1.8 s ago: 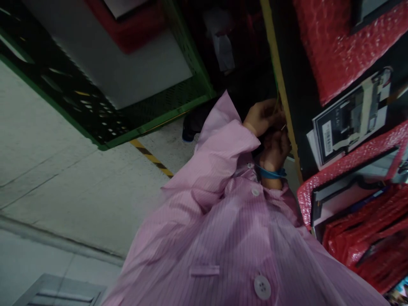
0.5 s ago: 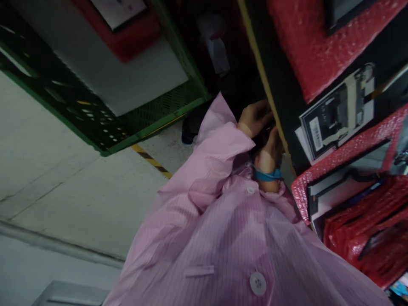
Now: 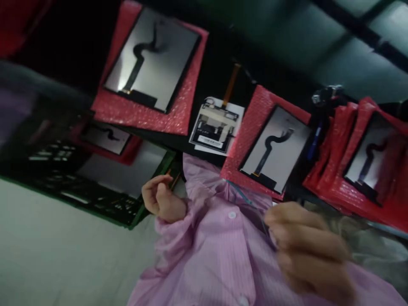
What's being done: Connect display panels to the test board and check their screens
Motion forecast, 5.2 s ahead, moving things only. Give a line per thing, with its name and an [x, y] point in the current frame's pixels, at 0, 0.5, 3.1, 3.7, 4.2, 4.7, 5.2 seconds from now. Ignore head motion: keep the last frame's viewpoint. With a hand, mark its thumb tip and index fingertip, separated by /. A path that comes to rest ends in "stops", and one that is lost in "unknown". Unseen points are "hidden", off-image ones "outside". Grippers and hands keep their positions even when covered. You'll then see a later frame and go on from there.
display panel with black flex cable: [276, 149] [278, 153] [274, 138] [274, 138] [274, 138] [274, 137] [279, 137]
test board's orange flex cable: [231, 83] [231, 83] [231, 83] [231, 83] [231, 83] [235, 86] [256, 98]
left hand: [166, 183]/[167, 180] [251, 179]/[254, 165] unknown

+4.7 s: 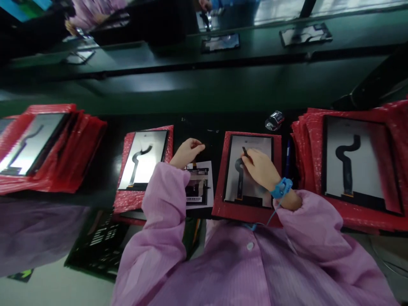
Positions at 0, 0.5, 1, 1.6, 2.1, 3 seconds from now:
test board's orange flex cable: [196, 150] [210, 155] [214, 166] [216, 168] stops
left hand: [203, 146]/[202, 146] [213, 157]/[216, 148] [220, 167]/[221, 171] [220, 168]/[220, 172] [221, 168]/[220, 171] [221, 173]/[219, 173]
right hand: [244, 158]/[242, 161] [230, 164]/[231, 171] [227, 169]/[228, 174] [227, 169]/[227, 174] [227, 170]/[227, 174] [223, 173]/[223, 175]

